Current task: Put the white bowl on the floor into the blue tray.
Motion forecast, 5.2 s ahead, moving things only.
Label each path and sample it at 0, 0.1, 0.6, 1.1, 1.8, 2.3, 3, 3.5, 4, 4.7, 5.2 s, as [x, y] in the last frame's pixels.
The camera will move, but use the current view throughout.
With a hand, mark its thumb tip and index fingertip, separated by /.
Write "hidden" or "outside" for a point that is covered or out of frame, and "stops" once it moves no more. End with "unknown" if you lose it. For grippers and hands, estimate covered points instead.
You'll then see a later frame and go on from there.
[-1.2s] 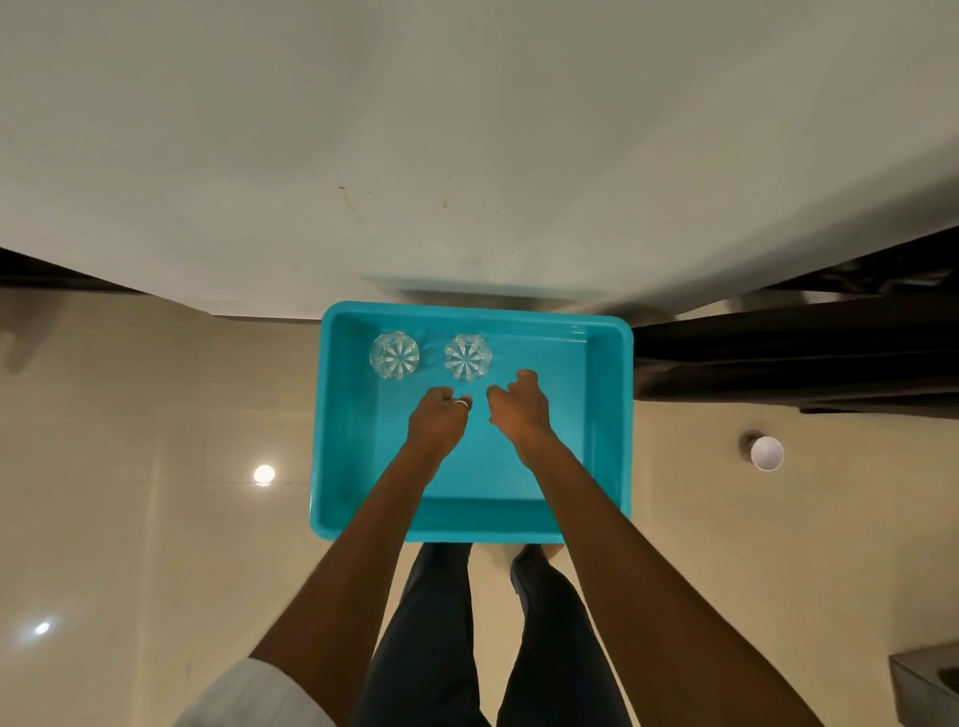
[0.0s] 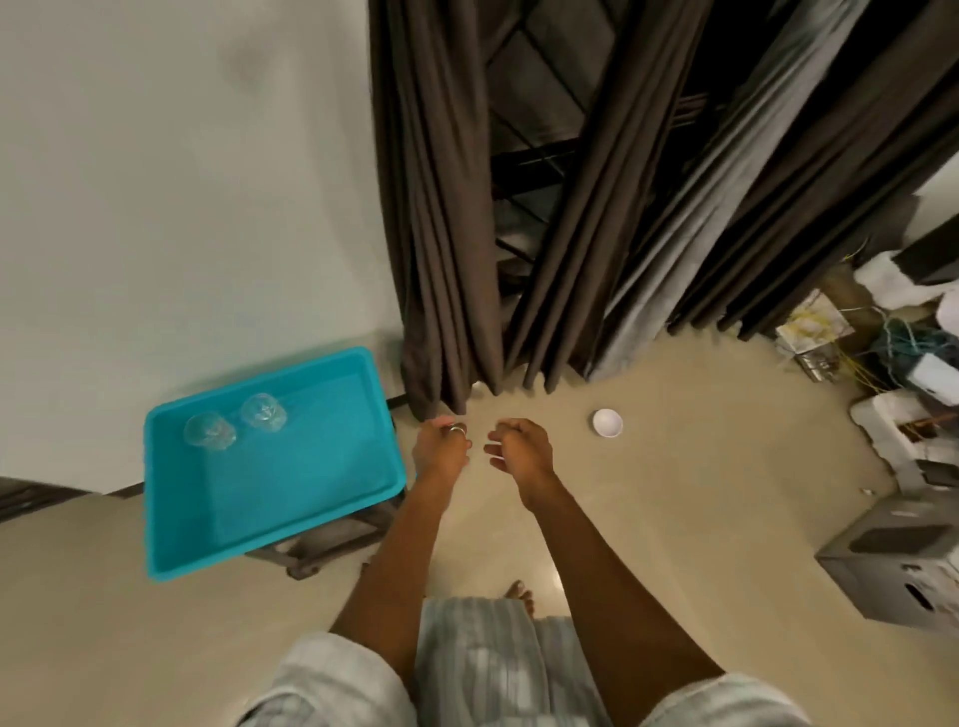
small white bowl: [607, 423] [607, 423] [607, 423] [607, 423] [607, 423] [607, 423] [607, 423] [607, 423] [607, 423] [628, 397] [660, 357]
left hand: [457, 426]/[457, 420] [481, 418]/[479, 413] [571, 359]/[572, 352] [611, 328]/[621, 319] [720, 328]/[722, 318] [711, 348]/[707, 349] [640, 394]/[635, 397] [619, 414]/[616, 417] [606, 430]/[591, 428] [621, 403]/[612, 404] [658, 361]/[639, 366]
right hand: [501, 430]/[493, 426] [531, 425]/[525, 420] [610, 369]/[600, 363] [653, 338]/[641, 332] [764, 318]/[757, 314] [756, 334]/[748, 337] [677, 383]/[668, 384] [645, 410]/[640, 411] [620, 417]/[617, 411] [636, 386]/[637, 381] [679, 348]/[668, 334]

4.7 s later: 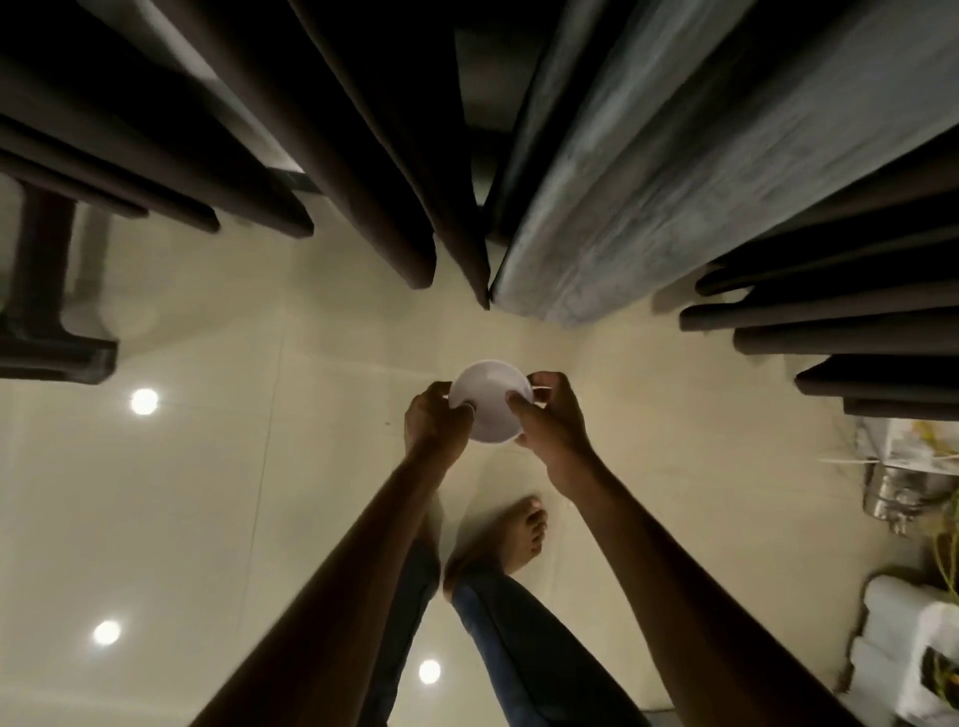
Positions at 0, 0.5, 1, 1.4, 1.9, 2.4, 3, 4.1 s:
small white bowl: [490, 400] [378, 499] hidden hidden hidden hidden hidden outside
left hand: [466, 405]/[458, 392] [327, 521]/[312, 455] unknown
right hand: [509, 396]/[528, 380] [440, 550]/[491, 417] unknown

